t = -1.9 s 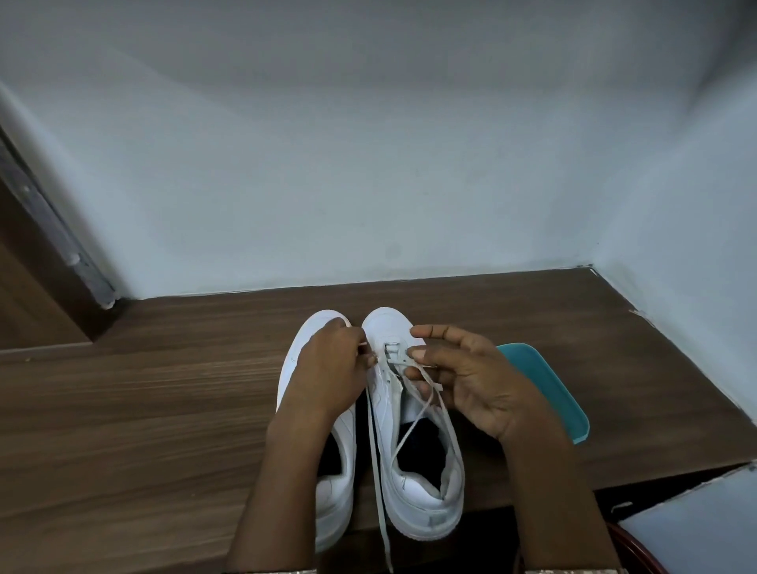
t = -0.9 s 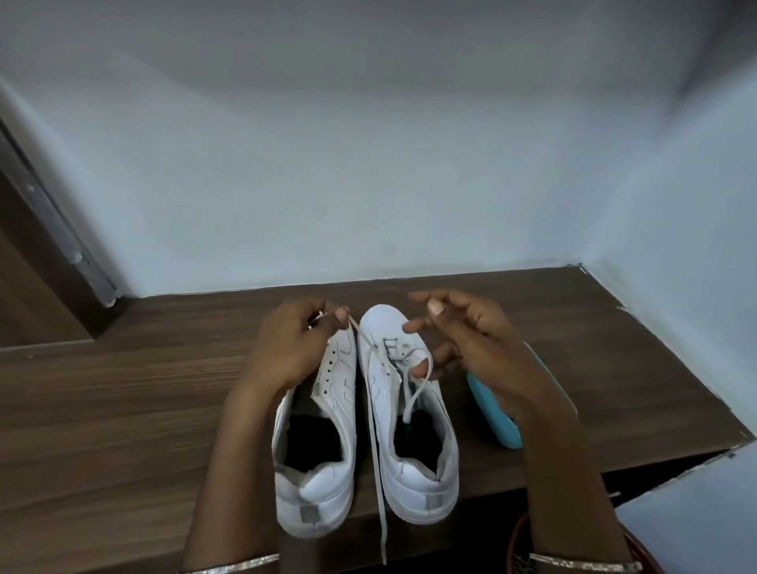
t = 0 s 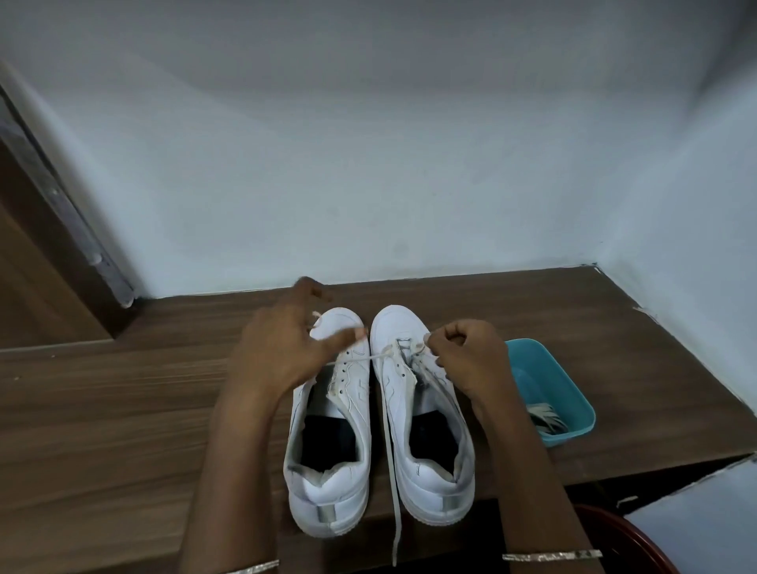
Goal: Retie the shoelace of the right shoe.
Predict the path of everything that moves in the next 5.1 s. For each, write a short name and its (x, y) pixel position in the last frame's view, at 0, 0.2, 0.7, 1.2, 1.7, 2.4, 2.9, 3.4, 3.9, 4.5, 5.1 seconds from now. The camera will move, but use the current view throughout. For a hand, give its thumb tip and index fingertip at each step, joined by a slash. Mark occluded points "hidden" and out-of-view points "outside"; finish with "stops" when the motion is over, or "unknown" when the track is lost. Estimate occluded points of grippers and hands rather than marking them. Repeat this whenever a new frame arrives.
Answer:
white shoelace: (384, 356) (375, 356) (358, 358) (385, 357) (381, 356) (383, 347) (355, 311) (368, 335) (398, 345) (410, 344) (416, 349)
left hand: (365, 325)/(331, 318) (326, 349)/(304, 355) (241, 363)/(230, 363) (386, 348)/(368, 347) (353, 315)/(332, 350) (354, 312)/(359, 314) (344, 255)/(350, 222) (274, 325)/(289, 294) (371, 276)/(372, 272) (395, 324)/(408, 325) (398, 340)/(393, 347)
right hand: (428, 336)/(428, 342) (401, 351)/(413, 334) (412, 358)/(409, 336) (410, 361)/(407, 330) (412, 359)/(412, 335) (411, 362)/(413, 335) (343, 324)/(335, 327) (526, 269)/(505, 291) (437, 312)/(429, 312) (417, 346)/(428, 338) (424, 353)/(429, 358)

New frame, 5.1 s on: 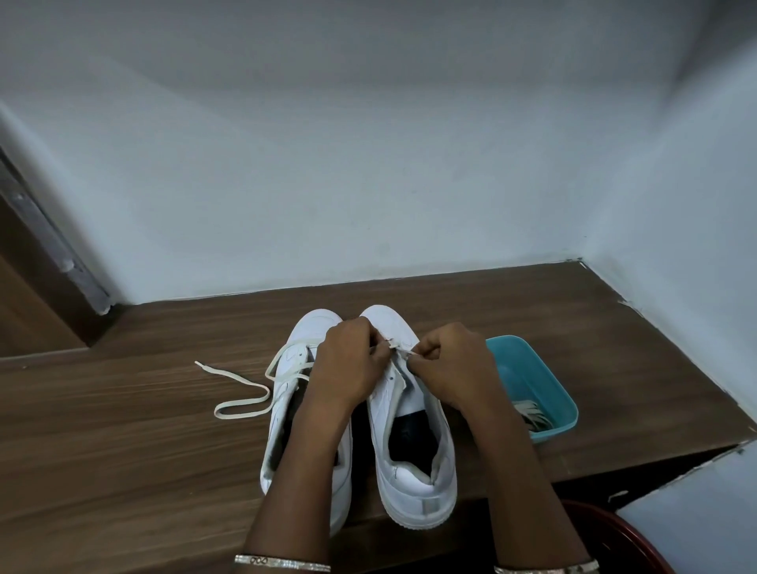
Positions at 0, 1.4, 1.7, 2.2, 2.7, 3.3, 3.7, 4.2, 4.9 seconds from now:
white shoelace: (396, 349) (402, 348) (404, 350) (437, 336) (445, 342) (417, 346) (401, 347) (426, 339) (414, 351)
left hand: (379, 340)/(374, 348) (397, 341)/(389, 346) (398, 346)/(395, 348) (429, 336)/(428, 332) (446, 307)/(454, 296) (411, 384)/(374, 405) (411, 395)/(374, 406) (408, 396)/(377, 406) (413, 387)/(382, 376)
right hand: (405, 353)/(410, 358) (414, 343)/(406, 348) (411, 338)/(408, 343) (509, 280)/(511, 285) (438, 344)/(427, 326) (501, 290)/(494, 311) (413, 344)/(418, 365) (543, 288)/(531, 309) (449, 345)/(443, 302)

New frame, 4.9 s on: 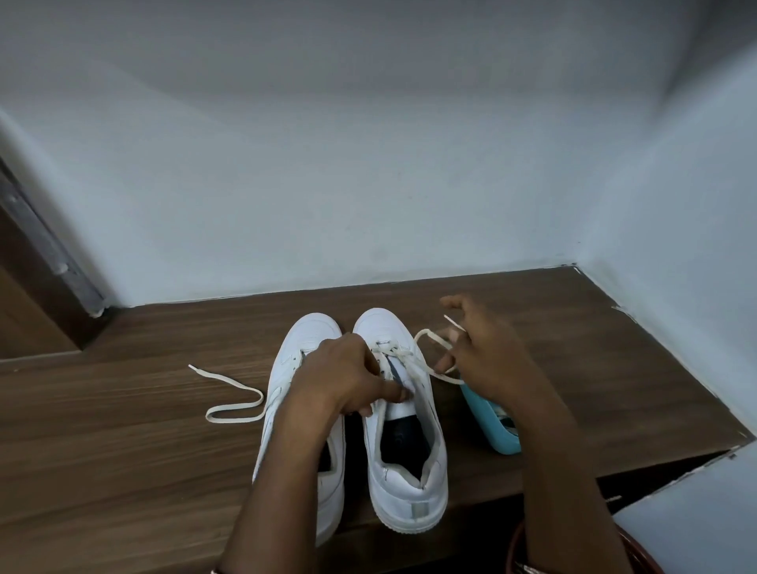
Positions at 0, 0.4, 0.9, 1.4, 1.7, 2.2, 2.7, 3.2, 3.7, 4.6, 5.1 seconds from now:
white shoelace: (408, 355) (385, 353) (379, 362) (378, 364) (376, 366) (355, 365) (329, 372) (358, 368) (323, 365) (352, 355) (355, 350)
left hand: (406, 392)/(376, 381) (375, 389)/(374, 375) (362, 390)/(370, 376) (366, 390)/(370, 376) (360, 365)/(367, 375) (279, 313)/(296, 326) (295, 313)/(292, 327) (351, 343)/(350, 350) (191, 291)/(197, 306) (334, 327)/(337, 347) (345, 322)/(346, 341)
right hand: (443, 350)/(437, 306) (382, 355)/(387, 346) (392, 362)/(389, 363) (385, 366)/(383, 365) (378, 364)/(377, 357) (385, 376)/(401, 341) (385, 372)/(388, 337) (385, 373)/(397, 329) (385, 369)/(419, 338) (385, 371)/(409, 347) (361, 361)/(373, 352)

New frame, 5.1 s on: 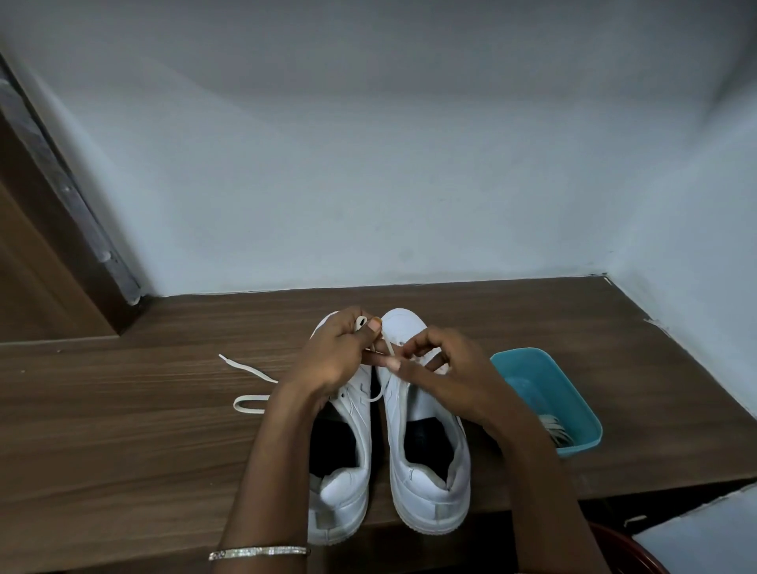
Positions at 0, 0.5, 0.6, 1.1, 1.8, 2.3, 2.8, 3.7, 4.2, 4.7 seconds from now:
white shoelace: (384, 349) (380, 373) (379, 380) (398, 358) (403, 355) (399, 351) (371, 341) (358, 342) (394, 356) (410, 346)
left hand: (375, 320)/(375, 340) (363, 314)/(363, 338) (371, 339)/(365, 359) (399, 366)/(373, 350) (395, 365)/(390, 358) (391, 339)/(373, 348) (364, 298)/(365, 329) (280, 300)/(299, 306) (321, 297)/(322, 298) (413, 328)/(419, 354)
right hand: (391, 360)/(402, 352) (396, 371)/(416, 350) (399, 363)/(416, 346) (410, 358)/(405, 348) (433, 349)/(413, 338) (423, 352)/(411, 339) (367, 340)/(365, 337) (421, 293)/(412, 322) (466, 312)/(444, 307) (421, 330)/(424, 328)

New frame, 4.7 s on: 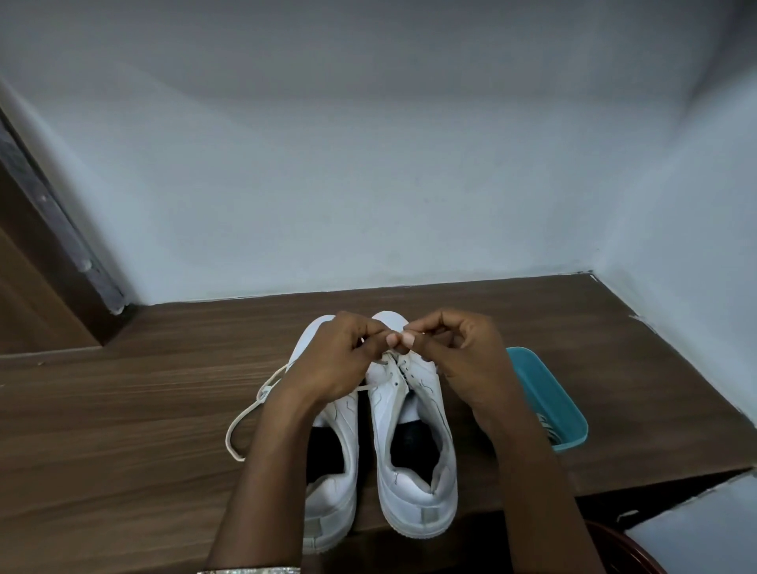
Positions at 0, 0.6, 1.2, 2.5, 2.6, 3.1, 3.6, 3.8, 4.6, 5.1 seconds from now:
white shoelace: (395, 349) (392, 355) (410, 363) (400, 363) (402, 363) (395, 365) (411, 361) (406, 364) (415, 361) (413, 364)
left hand: (398, 331)/(404, 357) (384, 335)/(390, 345) (405, 357)/(397, 357) (375, 317)/(380, 324) (366, 318)/(372, 324) (319, 319)/(334, 315) (322, 325)/(336, 325) (327, 325)/(342, 325) (349, 352)/(364, 358) (389, 375)/(379, 373)
right hand: (405, 333)/(408, 330) (404, 390)/(409, 361) (415, 375)/(413, 369) (461, 331)/(450, 331) (483, 319)/(479, 319) (419, 371)/(417, 367) (547, 309)/(545, 307) (498, 311)/(488, 318) (541, 305)/(528, 317) (421, 367)/(429, 370)

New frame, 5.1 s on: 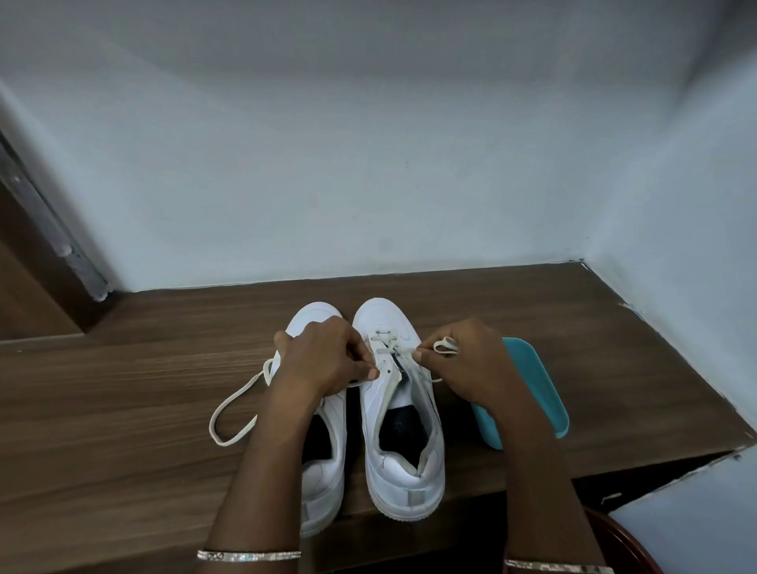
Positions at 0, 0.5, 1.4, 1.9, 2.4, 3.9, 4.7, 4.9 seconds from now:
white shoelace: (402, 350) (398, 349) (405, 353) (401, 350) (387, 351) (375, 366) (364, 361) (354, 347)
left hand: (377, 362)/(367, 360) (370, 364)/(354, 371) (390, 349)/(363, 351) (383, 375)/(377, 374) (363, 376)/(367, 372) (361, 376)/(365, 372) (330, 329)/(340, 345) (292, 290)/(305, 295)
right hand: (410, 353)/(418, 356) (425, 347)/(443, 360) (443, 325)/(457, 278) (432, 305)/(437, 302) (412, 304)/(417, 310) (390, 382)/(387, 357) (385, 385)/(376, 345) (382, 387)/(377, 346)

